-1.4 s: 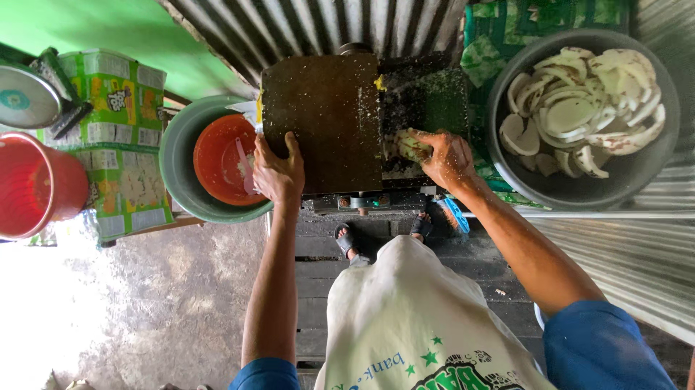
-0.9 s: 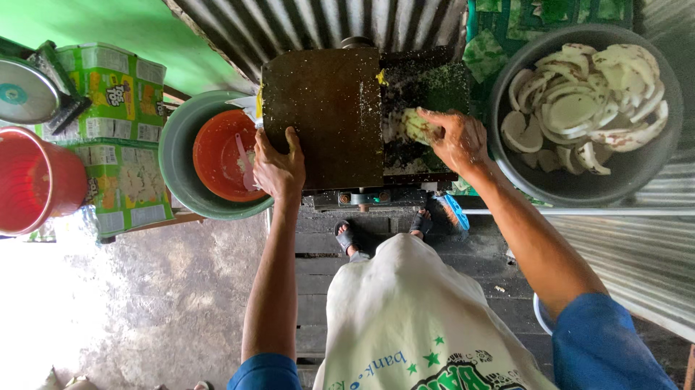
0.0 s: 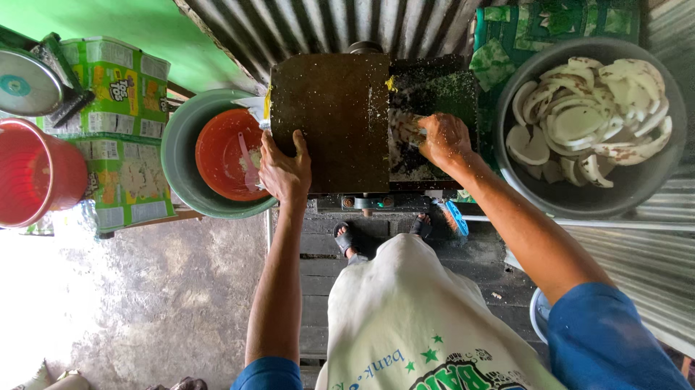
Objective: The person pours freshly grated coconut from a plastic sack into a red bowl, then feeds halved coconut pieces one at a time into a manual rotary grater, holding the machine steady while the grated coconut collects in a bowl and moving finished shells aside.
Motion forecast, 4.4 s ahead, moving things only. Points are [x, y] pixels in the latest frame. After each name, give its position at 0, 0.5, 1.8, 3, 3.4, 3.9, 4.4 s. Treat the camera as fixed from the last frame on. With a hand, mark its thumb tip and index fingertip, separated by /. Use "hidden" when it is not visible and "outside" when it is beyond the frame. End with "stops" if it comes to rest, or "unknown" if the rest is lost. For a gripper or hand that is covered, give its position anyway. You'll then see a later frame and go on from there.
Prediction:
pale coconut piece: [409, 128] [410, 125] [421, 109] [403, 135] [402, 131] [399, 127] [398, 126]
right hand: [429, 139]/[418, 124] [420, 131]/[410, 115] [422, 112]/[420, 95] [419, 136]/[414, 131] [421, 123]/[415, 123] [411, 118]/[411, 124] [410, 121]/[417, 129]

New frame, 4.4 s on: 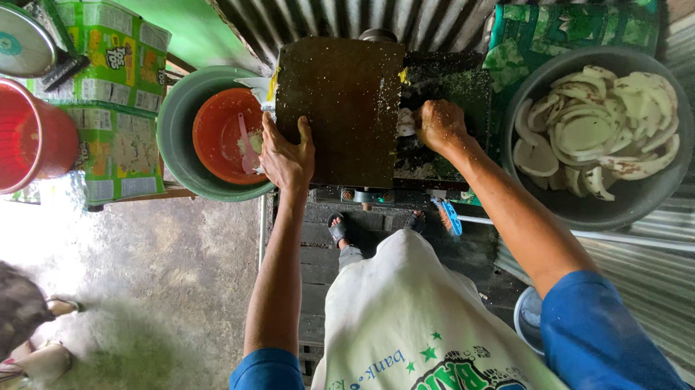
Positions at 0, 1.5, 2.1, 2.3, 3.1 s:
pale coconut piece: [407, 122] [403, 123] [449, 106] [452, 121] [289, 221]
left hand: [304, 115]/[261, 108] [302, 112]/[254, 105] [262, 219]/[258, 224] [299, 300]/[303, 300] [210, 234]/[207, 231]
right hand: [420, 118]/[426, 127] [411, 128]/[406, 125] [446, 104]/[447, 102] [444, 124]/[462, 125] [279, 221]/[287, 218]

